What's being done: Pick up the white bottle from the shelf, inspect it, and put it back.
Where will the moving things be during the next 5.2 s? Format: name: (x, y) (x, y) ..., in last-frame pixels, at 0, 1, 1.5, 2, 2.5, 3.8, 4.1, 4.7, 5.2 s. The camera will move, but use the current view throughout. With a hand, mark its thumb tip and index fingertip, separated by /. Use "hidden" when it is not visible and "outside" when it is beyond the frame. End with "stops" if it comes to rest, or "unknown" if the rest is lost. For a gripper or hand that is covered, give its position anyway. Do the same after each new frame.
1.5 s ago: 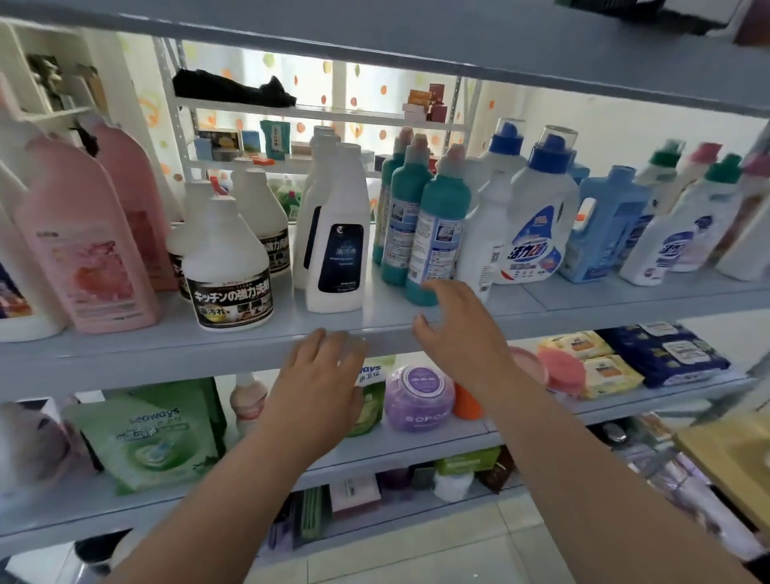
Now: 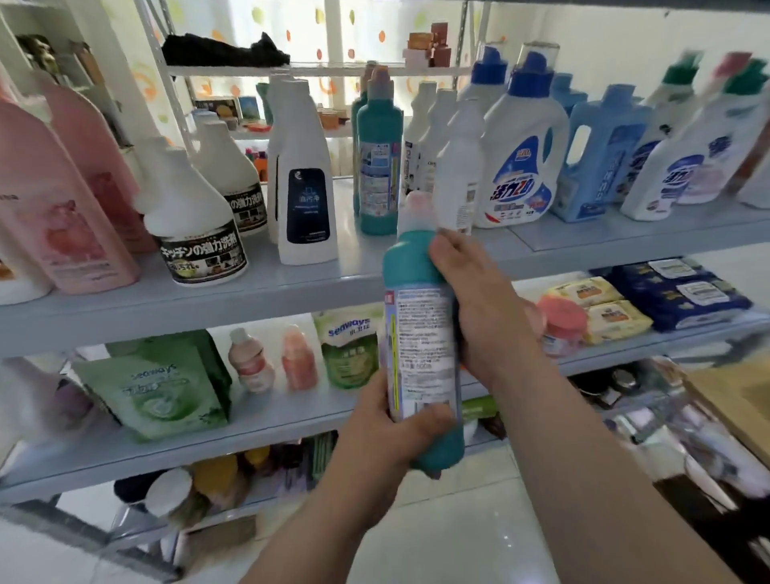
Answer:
teal bottle with pink cap: (422, 343) (579, 365) (569, 375) (587, 354) (598, 347) (549, 368) (540, 358) (500, 295) (525, 176)
left hand: (470, 415)/(437, 366) (583, 409)/(563, 392) (603, 395)/(649, 417) (633, 420)/(571, 375) (646, 399)/(587, 375) (603, 446)/(537, 393) (581, 439)/(519, 382) (512, 365)/(482, 334) (433, 208)/(392, 173)
right hand: (419, 240)/(416, 235) (574, 317)/(525, 333) (559, 328)/(505, 341) (593, 329)/(550, 313) (616, 319)/(563, 326) (577, 328)/(531, 326) (583, 334)/(521, 328) (520, 300)/(518, 238) (522, 164)/(544, 125)

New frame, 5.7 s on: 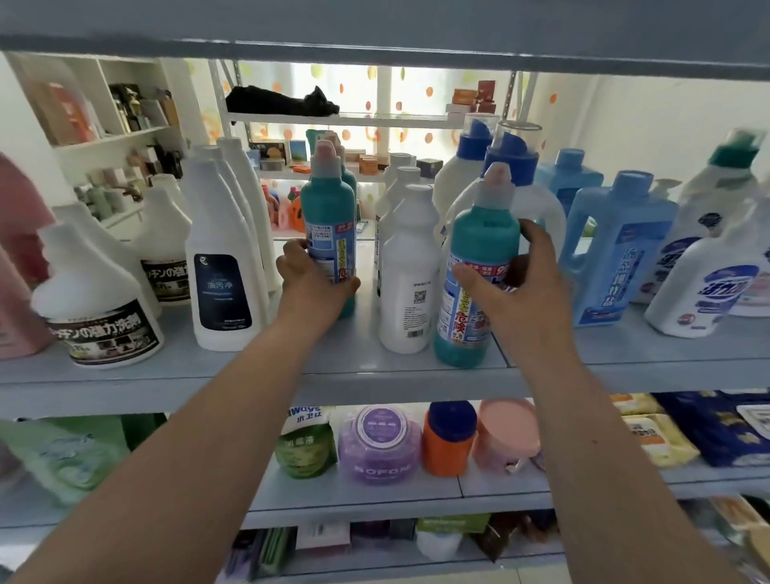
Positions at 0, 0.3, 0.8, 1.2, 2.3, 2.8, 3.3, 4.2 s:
teal bottle with pink cap: (328, 231) (327, 235) (311, 300) (316, 519) outside outside outside outside
left hand: (354, 278)/(307, 245) (349, 282)/(309, 251) (348, 362)/(293, 304) outside/(295, 503) outside outside outside outside
right hand: (460, 263)/(506, 223) (454, 266)/(495, 217) (416, 381)/(421, 358) (348, 542)/(313, 490) outside outside/(151, 581) outside outside

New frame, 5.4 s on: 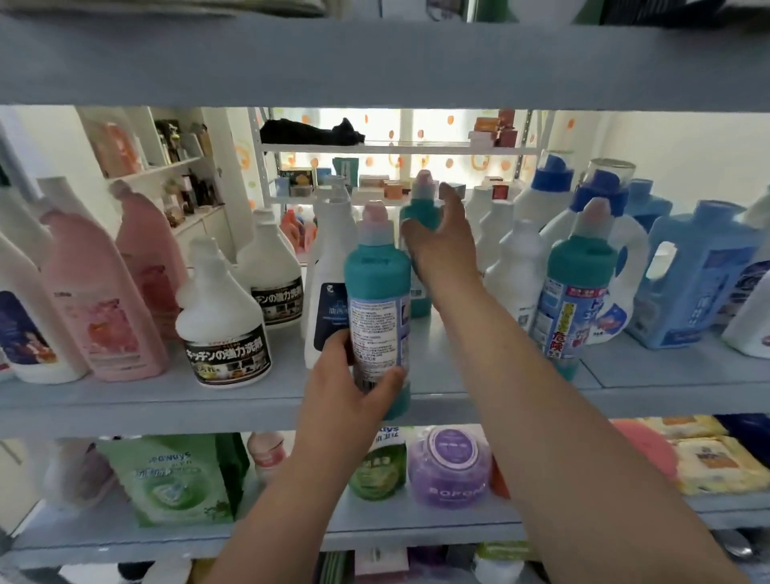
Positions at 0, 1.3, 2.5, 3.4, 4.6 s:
teal bottle with pink cap: (378, 315) (372, 313) (409, 245) stops
teal bottle with pink cap: (421, 244) (449, 314) (509, 388) outside outside
left hand: (400, 368)/(366, 329) (385, 367)/(359, 326) (438, 348)/(433, 307) outside outside
right hand: (408, 217)/(436, 178) (421, 287)/(493, 209) (496, 347)/(551, 271) outside/(375, 554) outside

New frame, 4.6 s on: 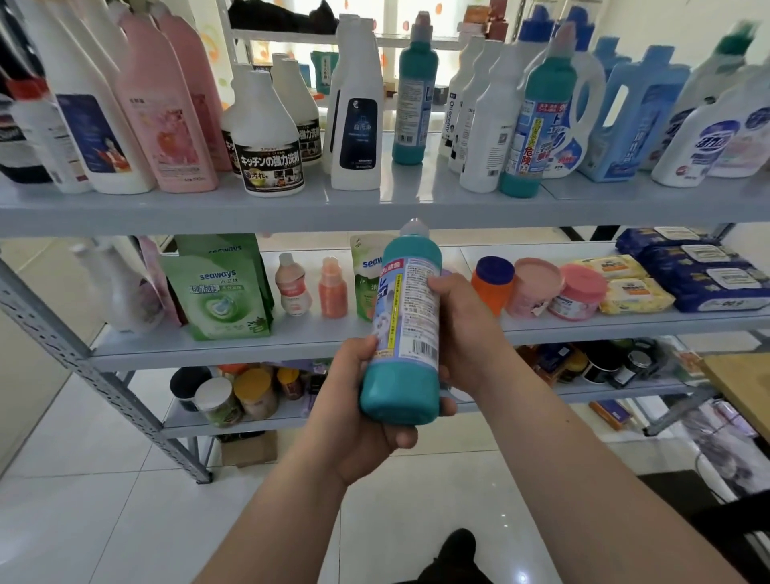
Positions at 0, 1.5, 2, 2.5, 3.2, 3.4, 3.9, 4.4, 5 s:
teal bottle with pink cap: (538, 118) (538, 118) (538, 118) (540, 119) (551, 120) (552, 112) (439, 110) (429, 118) (430, 114)
teal bottle with pink cap: (405, 325) (413, 309) (428, 188) (423, 114) (416, 106) (411, 101) stops
left hand: (386, 337)/(438, 348) (393, 304)/(432, 320) (452, 208)/(436, 197) (453, 146)/(424, 128) (444, 162)/(414, 142) (443, 205)/(424, 178) (414, 237)/(415, 189) (414, 240)/(416, 189) (425, 242)/(420, 190)
right hand: (418, 281)/(388, 285) (412, 304)/(429, 236) (477, 187)/(485, 156) (515, 152)/(566, 114) (518, 155)/(562, 123) (515, 155)/(565, 118) (412, 151)/(455, 112) (403, 157)/(445, 120) (472, 166)/(512, 136)

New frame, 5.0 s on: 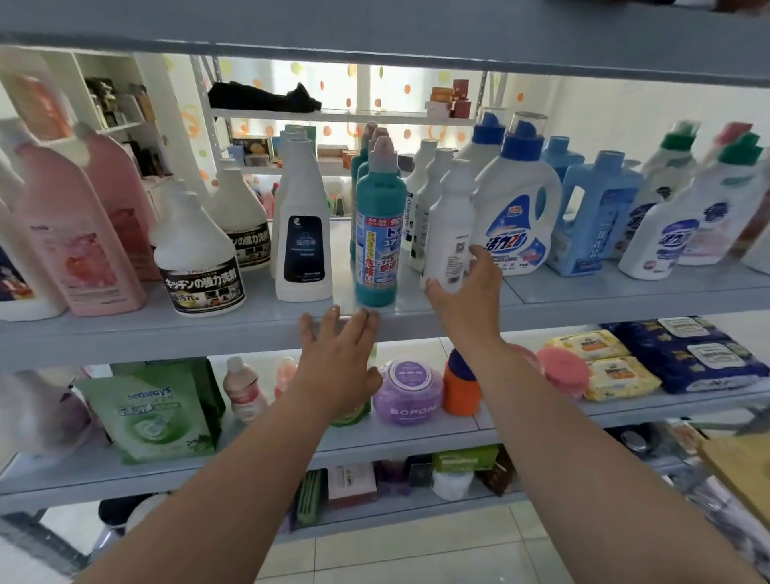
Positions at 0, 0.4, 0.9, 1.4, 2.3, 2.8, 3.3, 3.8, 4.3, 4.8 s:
white Oil enemy bottle: (449, 231) (447, 229) (444, 284) (413, 360) (460, 374) (550, 381) (560, 354) (577, 349) (582, 362) (572, 337)
left hand: (381, 362)/(374, 303) (376, 372)/(371, 311) (401, 366)/(399, 341) (412, 443)/(367, 409) (431, 437)/(427, 420) (546, 400)/(546, 378) (577, 393)/(597, 401) (581, 400)/(563, 395) (595, 441)/(576, 384) (578, 381)/(558, 358)
right hand: (429, 278)/(469, 246) (421, 261)/(459, 239) (425, 327)/(439, 290) (410, 399)/(397, 369) (486, 368)/(457, 354) (564, 356)/(508, 359) (573, 351)/(544, 327) (605, 359)/(571, 321) (615, 352)/(574, 338) (606, 311)/(529, 318)

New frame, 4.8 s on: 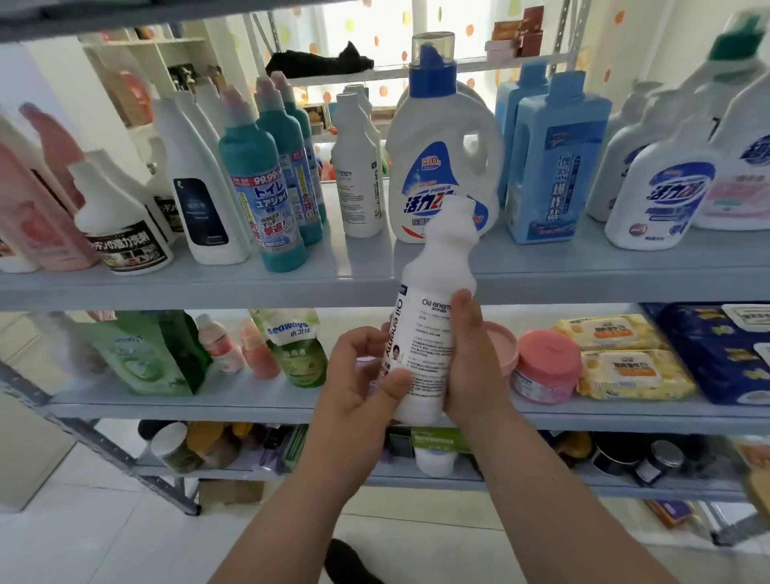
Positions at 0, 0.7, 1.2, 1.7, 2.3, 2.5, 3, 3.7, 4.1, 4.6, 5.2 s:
white Oil enemy bottle: (430, 315) (449, 188) stops
white Oil enemy bottle: (357, 169) (356, 166) (358, 172) (342, 175) (363, 321) (357, 333) (289, 350) (253, 373) (247, 410) (219, 402) (189, 460)
left hand: (410, 367)/(390, 339) (370, 207)/(336, 163) (378, 199)/(330, 154) (370, 218)/(319, 153) (331, 324)/(374, 325) (339, 348)/(368, 333) (262, 384)/(281, 353) (165, 411)/(167, 376) (144, 434)/(162, 421) (115, 493)/(193, 456) (189, 495)/(135, 446)
right hand: (432, 286)/(413, 292) (419, 205)/(458, 154) (417, 204)/(455, 159) (413, 219)/(473, 170) (342, 405)/(385, 314) (344, 405)/(372, 326) (263, 364)/(256, 348) (230, 344)/(241, 337) (227, 375)/(203, 384) (94, 439)/(184, 359) (73, 526)/(78, 457)

